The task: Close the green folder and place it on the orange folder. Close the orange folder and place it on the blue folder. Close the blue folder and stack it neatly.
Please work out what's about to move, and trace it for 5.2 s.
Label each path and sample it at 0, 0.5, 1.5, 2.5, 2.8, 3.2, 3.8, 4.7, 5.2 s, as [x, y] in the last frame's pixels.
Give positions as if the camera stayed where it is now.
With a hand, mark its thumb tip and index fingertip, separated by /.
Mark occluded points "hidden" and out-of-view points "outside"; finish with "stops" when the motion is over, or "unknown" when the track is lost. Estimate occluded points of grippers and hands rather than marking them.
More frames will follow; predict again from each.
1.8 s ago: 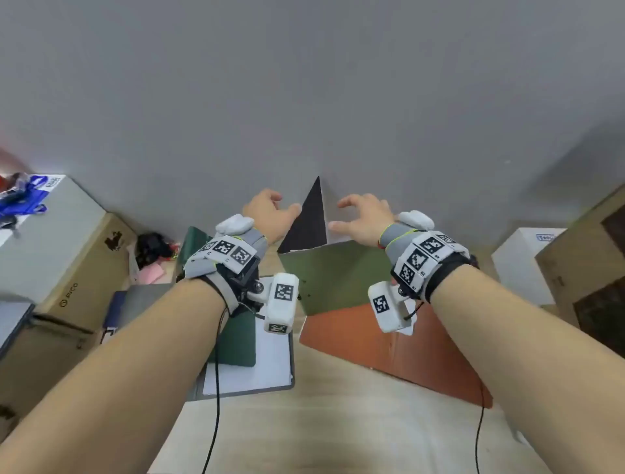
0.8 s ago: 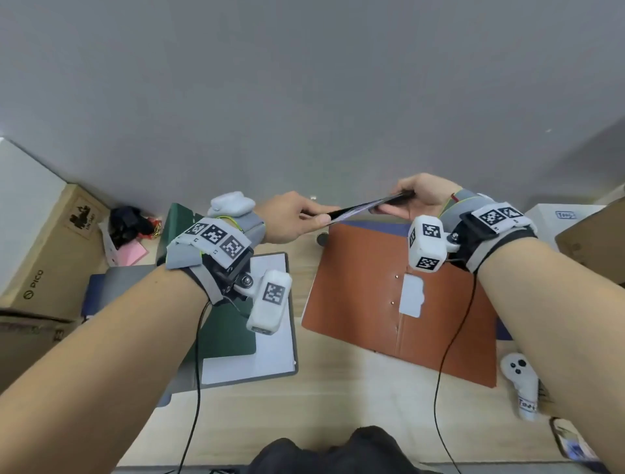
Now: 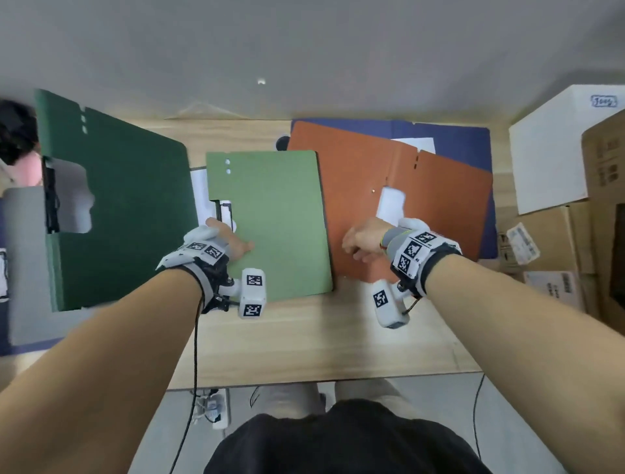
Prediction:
light green folder: [270, 223] [276, 218] [219, 179] hidden hidden hidden hidden hidden hidden
orange folder: [381, 191] [387, 197] [286, 210] [289, 229] [295, 222] [282, 236] [308, 296] [318, 274] [344, 143]
blue folder: [454, 145] [454, 145] [454, 145] [386, 186] [372, 170] [320, 192] [313, 215] [327, 175] [341, 186]
left hand: [253, 242]/[212, 235] [306, 250]/[296, 225] [237, 223]/[236, 205] [256, 250]/[235, 249] [264, 249]/[251, 249] [266, 212]/[266, 237] [281, 215]/[257, 229] [292, 209]/[272, 196] [304, 202]/[269, 166]
right hand: [345, 245]/[346, 249] [363, 214]/[370, 221] [339, 174]/[334, 178] [367, 206]/[379, 210] [374, 185]/[398, 186] [291, 224]/[304, 217] [334, 225]/[362, 215] [363, 192]/[369, 173] [379, 184]/[386, 156]

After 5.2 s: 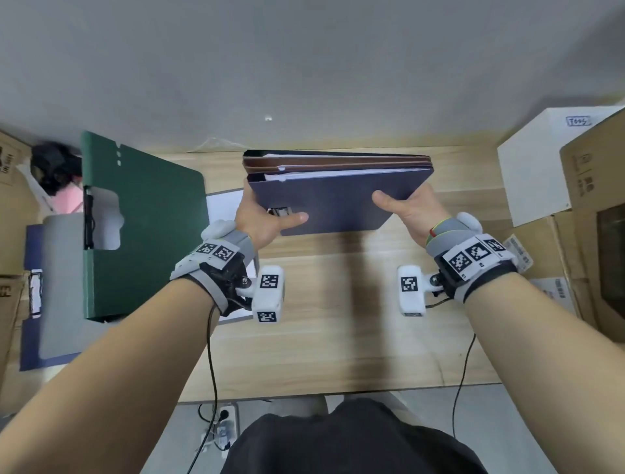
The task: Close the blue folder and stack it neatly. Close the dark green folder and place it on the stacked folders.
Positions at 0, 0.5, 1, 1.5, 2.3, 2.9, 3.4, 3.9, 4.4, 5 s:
orange folder: [337, 163] [341, 176] [349, 145] hidden hidden [299, 292] stops
blue folder: [337, 200] [339, 206] [355, 223] [371, 229] [353, 218] stops
dark green folder: [144, 225] [144, 225] [144, 225] [144, 225] [149, 217] [127, 186] [306, 216] [377, 232] [382, 224] [304, 212]
gray folder with white paper: [64, 288] [64, 288] [64, 288] [64, 288] [64, 288] [64, 288] [64, 288] [64, 288] [64, 288] [118, 270]
left hand: [306, 216]/[274, 187] [301, 214]/[280, 200] [326, 222]/[303, 231] [349, 245]/[327, 237] [108, 215]/[67, 197] [85, 196]/[81, 194] [268, 235]/[267, 235] [352, 253]/[342, 253] [350, 247]/[340, 233] [188, 285]/[164, 270]
right hand: [371, 198]/[376, 174] [367, 207]/[375, 187] [387, 210]/[390, 202] [397, 219]/[424, 217] [184, 216]/[201, 203] [195, 198]/[226, 197] [354, 209]/[358, 208] [407, 234]/[423, 237] [403, 244]/[426, 241] [250, 250]/[260, 252]

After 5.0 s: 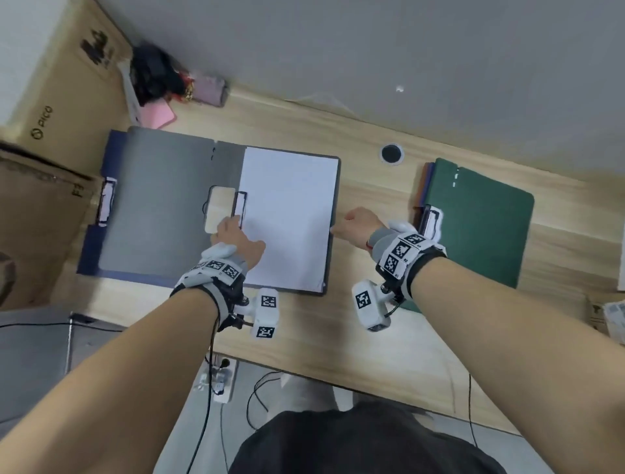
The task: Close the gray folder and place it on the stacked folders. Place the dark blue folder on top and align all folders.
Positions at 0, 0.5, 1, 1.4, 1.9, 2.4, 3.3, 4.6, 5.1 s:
gray folder with white paper: [223, 213] [252, 217] [338, 213] [342, 215] [394, 194] [480, 233] [481, 227] stops
dark blue folder: [103, 210] [103, 210] [103, 210] [103, 210] [103, 210] [103, 210] [103, 210] [188, 248] [381, 196]
left hand: [257, 243]/[235, 219] [266, 234]/[245, 230] [270, 240]/[223, 232] [277, 214]/[248, 218] [360, 189]/[311, 184] [432, 242]/[424, 227] [365, 210]/[341, 196] [225, 232]/[203, 259] [338, 168]/[322, 167]
right hand: [334, 228]/[341, 232] [316, 217]/[347, 224] [419, 192]/[424, 183] [422, 194]/[427, 184] [437, 207]/[432, 195] [518, 255]/[525, 254] [434, 202]/[438, 197] [281, 240]/[297, 235] [405, 185]/[428, 183]

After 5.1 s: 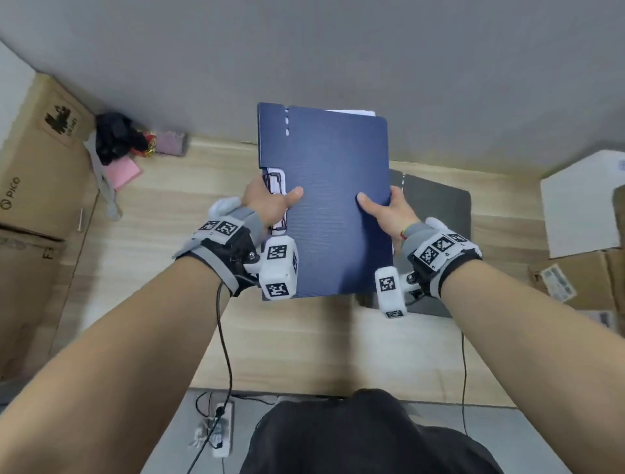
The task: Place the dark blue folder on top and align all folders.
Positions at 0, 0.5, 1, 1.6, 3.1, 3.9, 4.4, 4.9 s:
orange folder: hidden hidden hidden hidden [398, 148] [393, 154] [393, 154] [378, 164]
blue folder: hidden hidden hidden hidden [393, 156] [389, 160] [390, 160] [375, 173]
dark green folder: [386, 189] [386, 189] [386, 189] [358, 204] [383, 163] [383, 168] [385, 167] [372, 183]
gray folder with white paper: [436, 210] [436, 210] [436, 210] hidden [392, 169] [392, 172] [393, 171] [377, 187]
dark blue folder: [327, 202] [422, 255] [414, 249] [394, 262] [376, 213] [372, 213] [373, 213] [364, 218]
left hand: [299, 190]/[286, 191] [418, 239]/[385, 226] [419, 254]/[369, 237] [419, 238]/[366, 253] [367, 196]/[333, 141] [352, 208]/[322, 159] [351, 207]/[326, 169] [341, 234]/[328, 233]
right hand: [359, 197]/[379, 193] [472, 240]/[475, 243] [459, 238]/[463, 245] [434, 242]/[434, 245] [452, 163]/[455, 150] [429, 202]/[454, 174] [426, 210]/[442, 187] [399, 233]/[410, 216]

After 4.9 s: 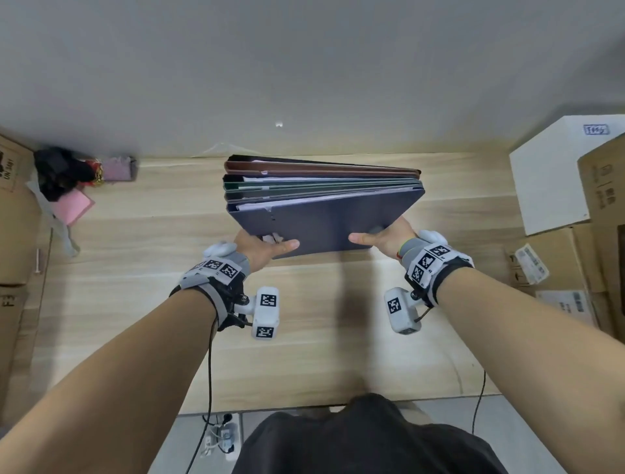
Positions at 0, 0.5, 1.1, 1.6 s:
dark blue folder: [324, 222] [357, 213] [430, 213] [432, 207]
left hand: [293, 247]/[281, 247] [336, 221]/[321, 230] [430, 214]/[394, 234] [415, 217]/[393, 238]
right hand: [351, 238]/[363, 217] [378, 235]/[383, 233] [458, 225]/[480, 234] [458, 221]/[479, 222]

